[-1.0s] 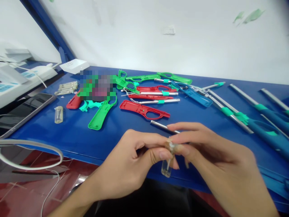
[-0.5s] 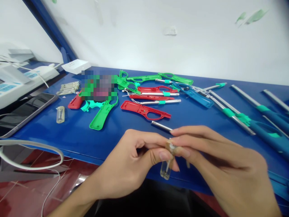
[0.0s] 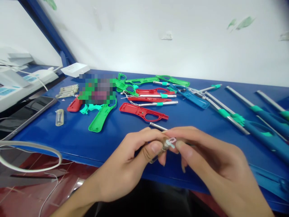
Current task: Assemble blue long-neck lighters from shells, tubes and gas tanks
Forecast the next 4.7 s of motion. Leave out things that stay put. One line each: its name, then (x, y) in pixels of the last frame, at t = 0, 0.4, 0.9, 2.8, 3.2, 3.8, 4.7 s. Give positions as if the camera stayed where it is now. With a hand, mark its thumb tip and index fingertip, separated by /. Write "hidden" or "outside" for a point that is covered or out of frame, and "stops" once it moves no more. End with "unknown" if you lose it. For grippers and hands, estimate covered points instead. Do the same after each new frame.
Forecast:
clear gas tank: (162, 151) (162, 148) (168, 143) hidden (270, 175) (266, 173) (265, 172)
blue lighter shell with metal tube: (192, 143) (192, 143) (192, 143) (235, 159) (229, 158) stops
left hand: (167, 144)/(176, 162) (170, 142)/(178, 155) (174, 146)/(181, 151) (210, 152)/(232, 159) (229, 152)/(237, 161) (220, 155)/(230, 167) (232, 161)/(234, 165)
right hand: (174, 140)/(163, 138) (176, 140)/(172, 142) (176, 137)/(175, 142) unknown

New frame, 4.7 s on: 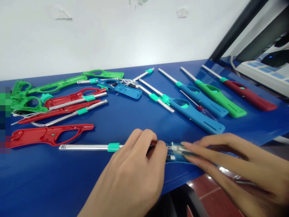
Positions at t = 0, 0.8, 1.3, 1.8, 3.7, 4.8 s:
left hand: (158, 156)/(164, 156) (152, 152)/(160, 160) (153, 151)/(163, 157) (150, 152)/(160, 163) (157, 154)/(165, 158) (153, 154)/(164, 159)
right hand: (199, 159)/(183, 146) (199, 159)/(184, 147) (199, 160)/(183, 149) (201, 160)/(185, 149) (205, 160)/(186, 147) (207, 158)/(190, 148)

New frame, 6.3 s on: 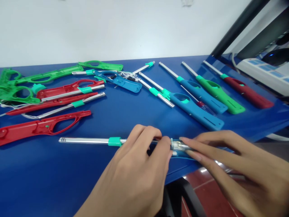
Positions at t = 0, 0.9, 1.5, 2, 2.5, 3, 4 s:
clear gas tank: (185, 146) (186, 146) (183, 141) (178, 140) stops
blue lighter shell with metal tube: (158, 147) (159, 147) (156, 143) (146, 145) stops
left hand: (158, 154)/(168, 154) (162, 155)/(172, 149) (162, 155)/(171, 138) (49, 142)/(70, 130) (70, 146)/(90, 137) outside/(23, 116) outside
right hand: (199, 155)/(185, 142) (195, 147)/(181, 143) (188, 154)/(180, 144) (183, 151)/(180, 133) (173, 152)/(171, 126) (194, 125)/(186, 116) (129, 79)/(135, 76)

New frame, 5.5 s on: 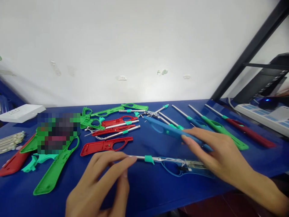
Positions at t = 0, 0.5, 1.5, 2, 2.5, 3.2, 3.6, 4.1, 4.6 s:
blue shell cover half: (176, 133) (197, 161) (189, 167) (183, 167) (184, 165) (185, 165) (185, 165) (185, 166) (185, 170)
right hand: (185, 141)/(181, 138) (214, 152)/(201, 150) (197, 172)/(192, 156) (191, 176)/(186, 158) (191, 172)/(186, 157) (192, 173)/(185, 157) (190, 171)/(184, 155) (191, 172)/(183, 155) (193, 171)/(182, 157)

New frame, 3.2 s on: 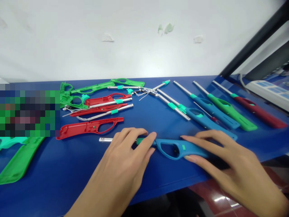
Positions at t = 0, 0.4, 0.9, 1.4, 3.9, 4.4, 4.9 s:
blue lighter shell with metal tube: (167, 148) (167, 148) (166, 149) (167, 152) (149, 150) stops
blue shell cover half: (183, 148) (183, 148) (183, 149) (183, 153) (168, 146) stops
left hand: (150, 149)/(159, 135) (143, 154)/(169, 144) (147, 146)/(167, 147) (156, 154)/(167, 148) outside (10, 101)/outside (6, 79)/outside

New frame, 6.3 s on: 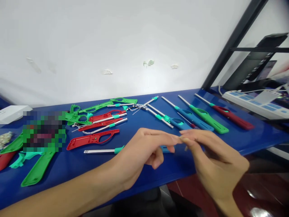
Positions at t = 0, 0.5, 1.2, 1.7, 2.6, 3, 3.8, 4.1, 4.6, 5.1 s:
tiny screw: (181, 138) (172, 141) (168, 141) (170, 142) (172, 144) (172, 144) (172, 144) (172, 144) (172, 144) hidden
red-handled screwdriver: (191, 124) (191, 124) (191, 124) (191, 124) (191, 124) (191, 124) (215, 120) (195, 131) (188, 132) (174, 130)
left hand: (180, 142)/(179, 153) (164, 149)/(168, 146) stops
right hand: (187, 135)/(183, 140) (178, 142)/(174, 144) (177, 147)/(169, 144) (177, 147)/(172, 144) (187, 145)/(179, 140) (199, 125)/(201, 127) (238, 101)/(226, 113) (205, 118)/(202, 128) (198, 119)/(195, 128) (180, 120)/(176, 117)

